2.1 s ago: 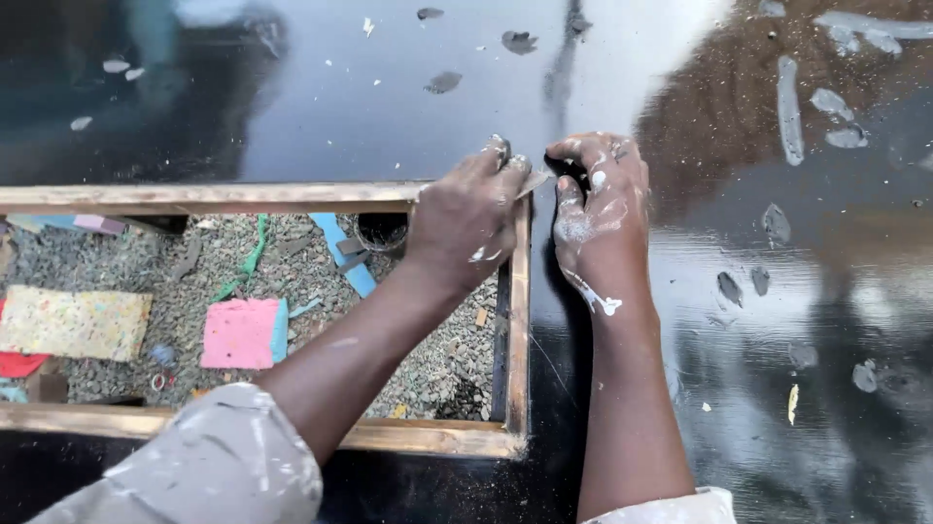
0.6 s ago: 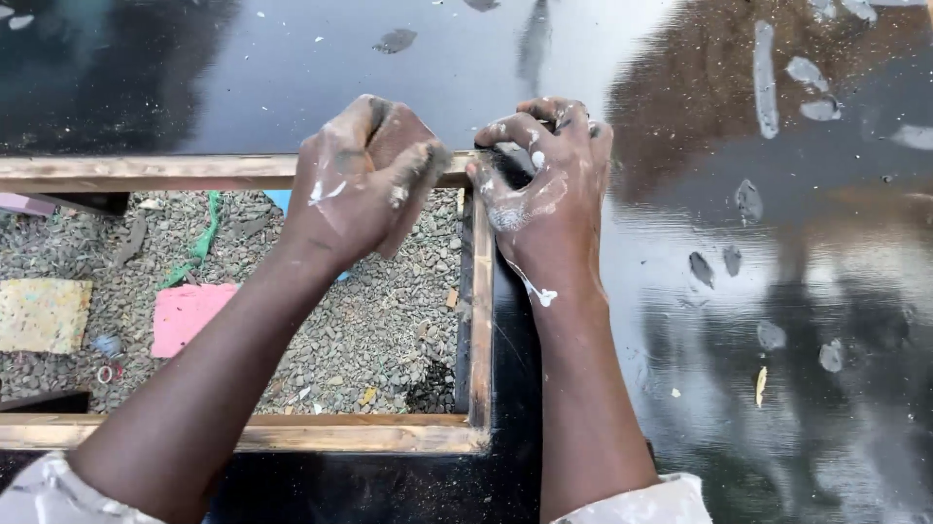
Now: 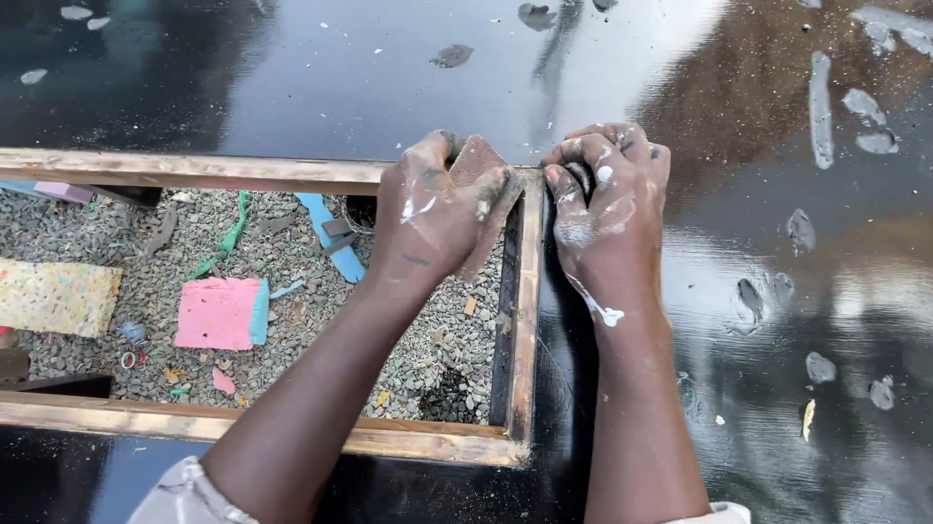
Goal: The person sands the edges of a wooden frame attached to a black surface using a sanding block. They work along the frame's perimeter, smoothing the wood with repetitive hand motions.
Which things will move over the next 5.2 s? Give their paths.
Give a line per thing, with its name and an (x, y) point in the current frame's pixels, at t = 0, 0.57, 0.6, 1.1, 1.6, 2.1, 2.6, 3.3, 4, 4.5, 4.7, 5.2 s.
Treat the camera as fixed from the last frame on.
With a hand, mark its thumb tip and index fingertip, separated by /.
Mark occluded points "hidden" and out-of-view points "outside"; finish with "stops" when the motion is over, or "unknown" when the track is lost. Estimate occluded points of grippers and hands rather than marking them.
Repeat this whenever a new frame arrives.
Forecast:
folded reddish-brown sandpaper: (484, 186) (526, 235) (526, 237) (492, 240) (472, 243) (528, 258) (547, 248) (542, 251) (527, 247) (505, 263) (520, 264) (517, 406)
left hand: (493, 176)/(461, 161) (521, 173)/(493, 161) (521, 174)/(496, 163) (502, 175)/(470, 170) (463, 169)/(440, 166) (521, 185)/(516, 187) (526, 172)/(532, 194) (534, 170)/(531, 198) (534, 185)/(528, 205) (519, 200)/(495, 210) (519, 193)/(510, 212) (521, 315)/(509, 346)
right hand: (550, 168)/(550, 171) (573, 167)/(556, 160) (571, 167)/(552, 159) (568, 166)/(564, 164) (537, 167)/(535, 164) (610, 138)/(595, 140) (602, 164)/(575, 141) (577, 171)/(550, 151) (571, 170)/(552, 146) (540, 179)/(552, 156) (582, 170)/(568, 150) (591, 172)/(568, 153)

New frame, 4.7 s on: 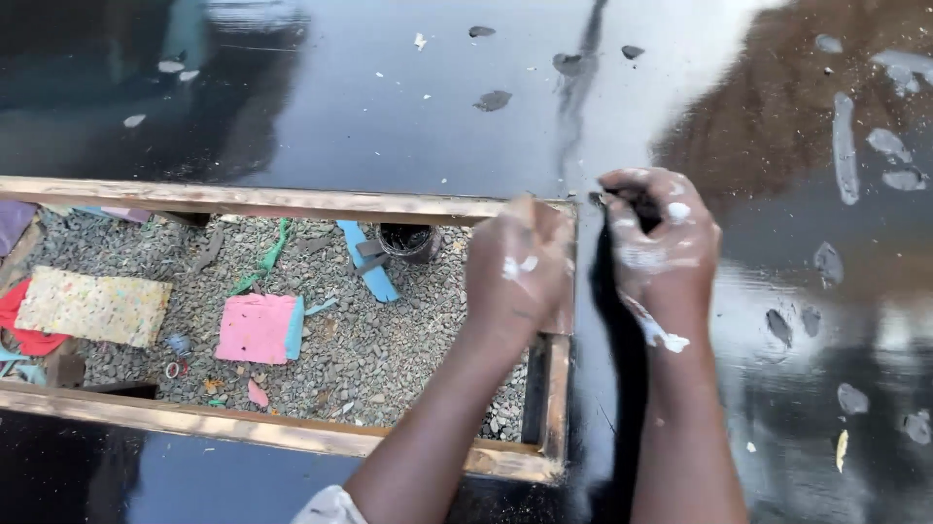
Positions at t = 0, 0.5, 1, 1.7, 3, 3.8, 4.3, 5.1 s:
folded reddish-brown sandpaper: (557, 284) (554, 418) (554, 431) (549, 436) (538, 416) (538, 410) (547, 411) (530, 434)
left hand: (557, 219)/(548, 235) (558, 331)/(546, 361) (555, 362)/(552, 398) (559, 373)/(548, 386) (554, 428)/(541, 417) (562, 432)/(527, 400) (546, 438)/(525, 411) (554, 459)/(556, 444)
right hand: (616, 198)/(603, 179) (625, 199)/(603, 182) (620, 199)/(589, 181) (621, 200)/(591, 184) (625, 344)/(589, 318) (667, 354)/(596, 317) (679, 357)/(598, 315) (670, 346)/(599, 309)

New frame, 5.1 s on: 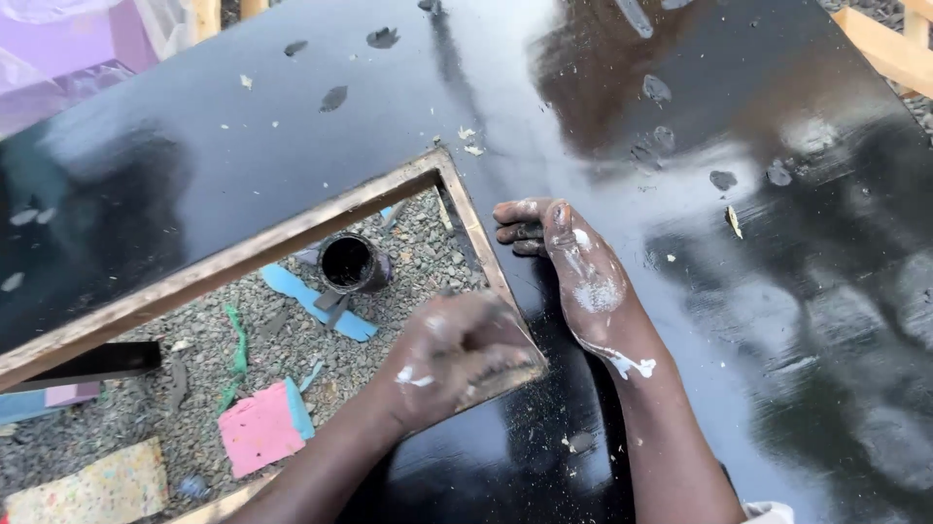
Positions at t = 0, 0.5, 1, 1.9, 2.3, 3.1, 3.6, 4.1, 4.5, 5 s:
folded reddish-brown sandpaper: (499, 346) (512, 355) (507, 353) (502, 334) (534, 350) (501, 337) (537, 335) (549, 339) (511, 304) (465, 363)
left hand: (528, 355)/(523, 343) (491, 355)/(509, 349) (497, 371)/(497, 347) (503, 345)/(507, 335) (520, 365)/(516, 361) (507, 331)/(501, 307) (534, 338)/(536, 332) (547, 348)/(559, 340) (505, 306)/(529, 288) (487, 360)/(482, 321)
right hand: (559, 208)/(502, 215) (533, 367)/(558, 340) (544, 366)/(572, 350) (625, 390)/(599, 362) (589, 275)/(596, 291) (596, 296)/(580, 296) (600, 297)/(582, 298) (596, 299)/(578, 299) (597, 299)/(579, 297) (533, 348)/(557, 295)

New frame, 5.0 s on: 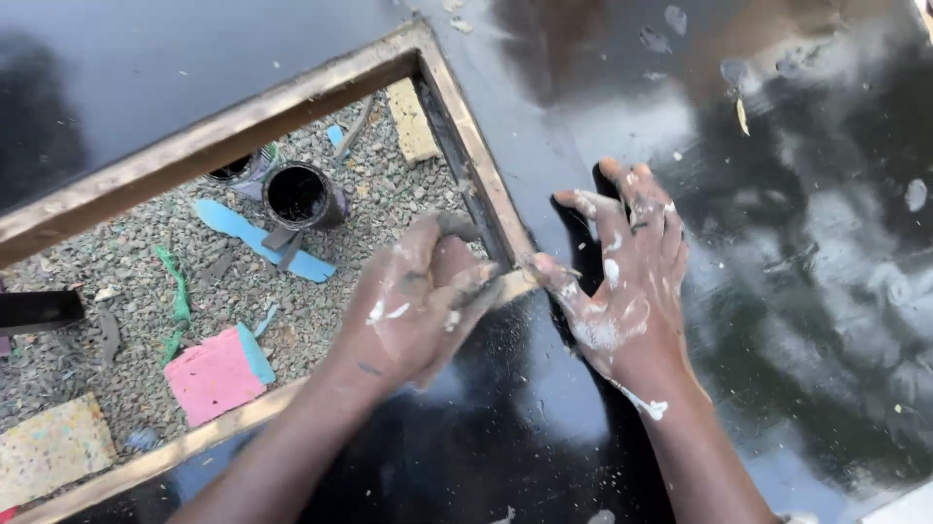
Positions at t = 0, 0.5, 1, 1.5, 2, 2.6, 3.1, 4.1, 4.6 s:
folded reddish-brown sandpaper: (458, 284) (504, 274) (518, 256) (470, 176) (518, 238) (445, 116) (433, 81) (426, 113) (434, 77)
left hand: (483, 278)/(474, 238) (504, 252)/(489, 251) (510, 280)/(521, 249) (475, 171)/(478, 171) (511, 239)/(497, 211) (431, 124)/(445, 114) (448, 109)/(395, 57) (438, 101)/(438, 92) (423, 79)/(421, 69)
right hand: (536, 260)/(559, 204) (529, 120)/(558, 93) (460, 6)/(433, 34) outside/(430, 43) outside/(428, 33) outside outside outside outside

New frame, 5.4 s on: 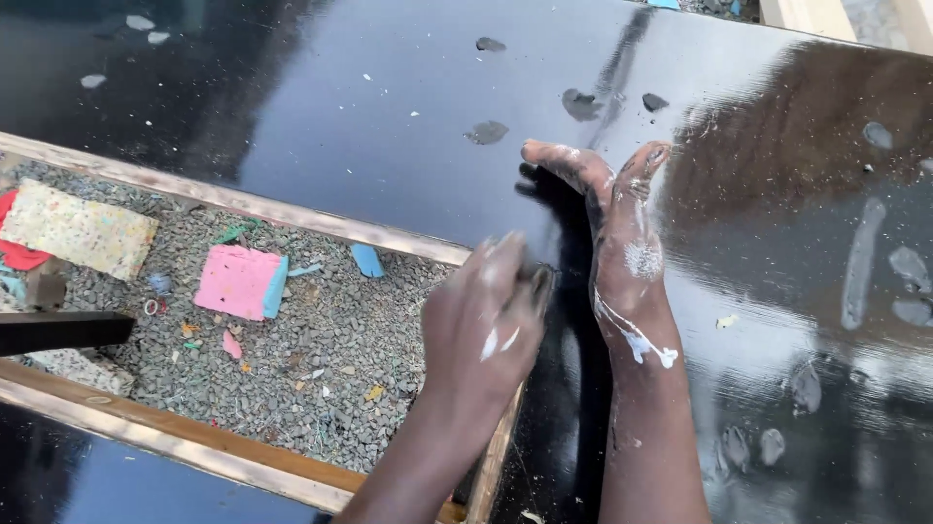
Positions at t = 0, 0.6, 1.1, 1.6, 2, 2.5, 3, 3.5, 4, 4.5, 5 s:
folded reddish-brown sandpaper: (528, 291) (525, 329) (436, 415) outside outside (206, 498) outside outside outside outside outside
left hand: (509, 289)/(533, 283) (511, 350)/(519, 315) (535, 309)/(541, 286) unknown
right hand: (661, 153)/(529, 156) (636, 166)/(520, 153) (638, 151)/(525, 158) (547, 155)/(512, 155) outside/(409, 484) outside (559, 500)/(540, 468) (478, 474)/(482, 446) (93, 416)/(137, 374) outside outside

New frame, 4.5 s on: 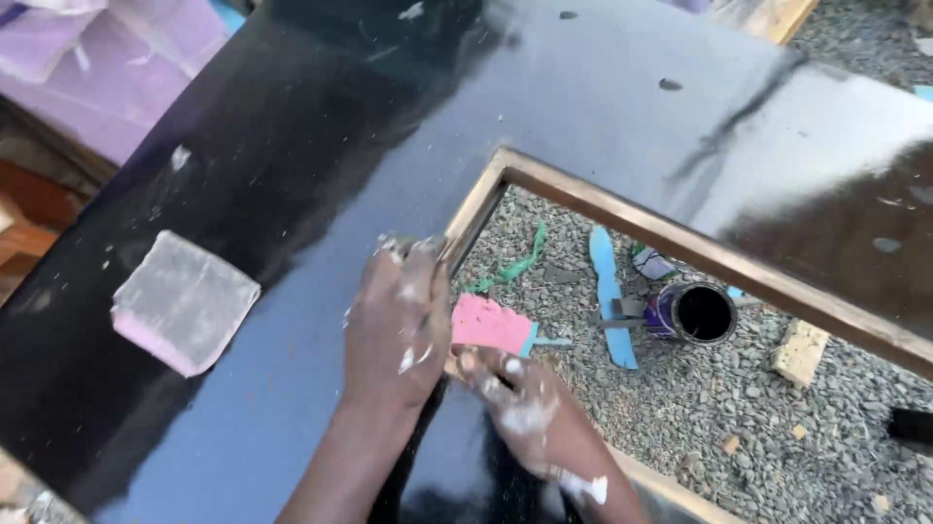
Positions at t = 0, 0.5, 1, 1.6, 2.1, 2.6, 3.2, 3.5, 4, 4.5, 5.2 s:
folded reddish-brown sandpaper: (439, 259) (611, 311) (701, 313) (721, 316) (759, 326) (725, 319) (694, 292) (561, 237) (554, 242) (561, 241) (649, 285)
left hand: (442, 271)/(443, 253) (612, 302)/(600, 295) (722, 339)/(689, 303) (578, 257)/(579, 251) (578, 267)/(580, 264) (563, 260)/(572, 265) (578, 272)/(577, 276) (550, 265)/(544, 269) (556, 273)/(556, 282) (564, 280)/(564, 291) (572, 286)/(566, 288)
right hand: (480, 361)/(468, 341) (616, 392)/(625, 316) (734, 356)/(719, 298) (760, 324)/(727, 290) (763, 342)/(739, 306) (723, 321)/(706, 292) (710, 301)/(687, 267) (593, 265)/(583, 237) (582, 257)/(579, 231) (596, 251)/(581, 223) (673, 286)/(663, 267)

